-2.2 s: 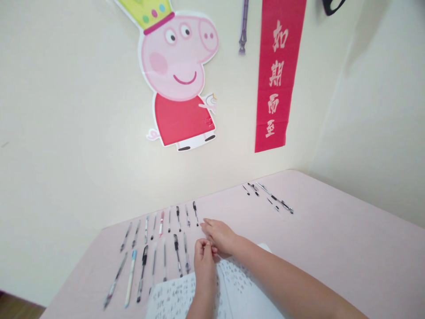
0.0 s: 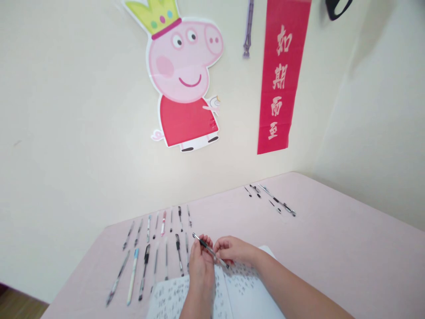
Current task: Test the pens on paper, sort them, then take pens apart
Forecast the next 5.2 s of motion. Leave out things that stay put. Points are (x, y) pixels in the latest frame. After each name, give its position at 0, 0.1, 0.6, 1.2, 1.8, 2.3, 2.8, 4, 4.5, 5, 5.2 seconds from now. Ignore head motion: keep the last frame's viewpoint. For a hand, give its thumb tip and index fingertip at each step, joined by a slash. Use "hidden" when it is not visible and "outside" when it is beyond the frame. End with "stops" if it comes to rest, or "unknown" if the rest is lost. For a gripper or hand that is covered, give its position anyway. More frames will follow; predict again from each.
clear pen with black grip: (211, 251) (212, 254) (214, 263) (218, 268) (223, 270) (223, 273) (220, 270) (222, 266) stops
black and clear pen cap: hidden hidden hidden hidden (219, 237) (224, 230) (225, 240) hidden hidden hidden hidden
left hand: (199, 240)/(202, 238) (200, 240)/(203, 239) (210, 238)/(212, 241) (217, 237)/(219, 245) (220, 239)/(224, 246) (223, 240)/(225, 248) (217, 239)/(219, 244) (224, 244)/(225, 249) stops
right hand: (218, 258)/(215, 256) (216, 256)/(217, 257) (216, 240)/(218, 245) (217, 233)/(215, 243) (218, 233)/(215, 241) (222, 227)/(222, 231) (220, 242)/(219, 243) (221, 235)/(219, 239) (220, 237)/(222, 241) (220, 236)/(222, 240) (221, 233)/(219, 238)

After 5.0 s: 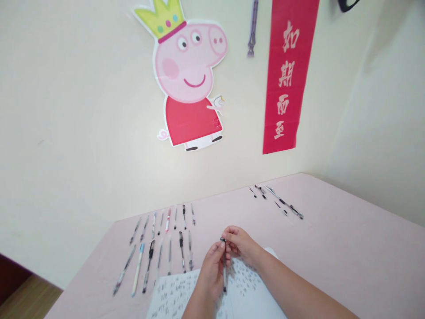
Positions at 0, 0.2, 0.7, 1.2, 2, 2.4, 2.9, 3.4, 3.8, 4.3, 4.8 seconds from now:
clear pen with black grip: (224, 265) (224, 264) (224, 264) (224, 264) (221, 261) (222, 261) (224, 263) (229, 264) (233, 269) (237, 264) (230, 253)
black ink refill: hidden hidden hidden hidden hidden hidden hidden (228, 232) (238, 221) (245, 217) (229, 226)
left hand: (227, 243)/(227, 247) (225, 243)/(227, 245) (225, 242)/(228, 245) (226, 242)/(229, 245) (219, 242)/(222, 241) (220, 242)/(222, 241) (225, 241)/(225, 244) (232, 245)/(232, 246) (238, 251)/(239, 251) (233, 247)/(233, 244) (221, 239)/(218, 245)
right hand: (222, 235)/(224, 239) (223, 232)/(221, 237) (223, 231)/(221, 235) (224, 229)/(222, 233) (228, 233)/(223, 235) (228, 233)/(223, 235) (221, 231)/(222, 237) (227, 221)/(226, 226) (239, 205)/(236, 209) (243, 207)/(241, 204) (232, 229)/(225, 224)

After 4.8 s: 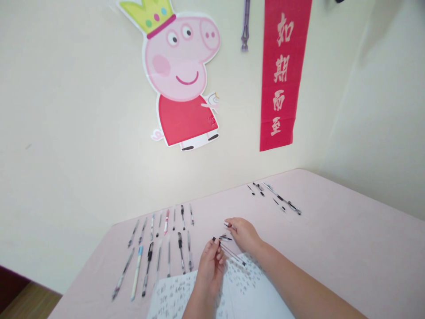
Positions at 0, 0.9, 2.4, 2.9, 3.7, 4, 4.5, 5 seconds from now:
clear pen with black grip: (229, 253) (224, 242) (225, 240) (225, 238) (259, 212) (261, 209) (261, 209) (269, 216)
right hand: (231, 228)/(223, 223) (230, 245)/(230, 245) (231, 239)/(228, 232) (233, 240)/(221, 233) (266, 218)/(258, 208) (268, 214)/(260, 205) stops

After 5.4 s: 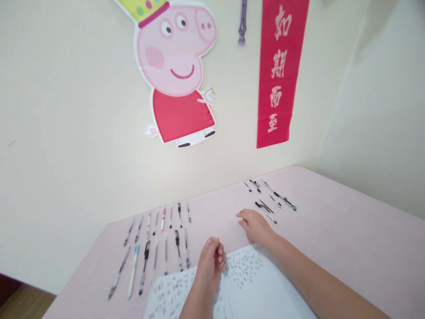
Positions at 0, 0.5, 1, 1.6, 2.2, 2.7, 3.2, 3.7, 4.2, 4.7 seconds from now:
gray translucent pen: (187, 248) (187, 248) (187, 248) (187, 248) (187, 238) (187, 231) (212, 227) (218, 235) stops
left hand: (219, 237)/(217, 249) (217, 238)/(217, 250) (218, 239)/(218, 251) (221, 238)/(219, 250) (190, 236)/(188, 233) (186, 238)/(189, 236) (211, 227)/(212, 227) (221, 226)/(221, 229) (225, 231)/(222, 230) (222, 232)/(221, 234)
right hand: (244, 221)/(235, 218) (225, 245)/(219, 254) (225, 248)/(219, 255) (224, 251)/(221, 258) (215, 261)/(218, 263) (216, 273)/(218, 265) (220, 236)/(220, 241) (225, 216)/(224, 219) (227, 215)/(227, 219) (226, 218)/(228, 220)

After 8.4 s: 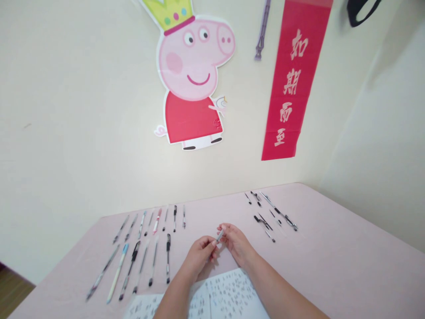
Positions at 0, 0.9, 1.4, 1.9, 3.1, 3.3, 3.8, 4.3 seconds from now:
gray pen grip section: hidden hidden hidden (221, 232) (234, 230) (232, 229) (229, 228) (232, 233)
left hand: (219, 241)/(217, 248) (219, 240)/(217, 248) (219, 240)/(217, 247) (219, 241)/(217, 248) (217, 240)/(218, 239) stops
right hand: (223, 227)/(222, 228) (221, 230)/(222, 232) (222, 228)/(224, 233) (225, 226)/(223, 225) (234, 220)/(233, 223) (230, 222)/(228, 226) (225, 224)/(227, 228) (227, 232)/(227, 235)

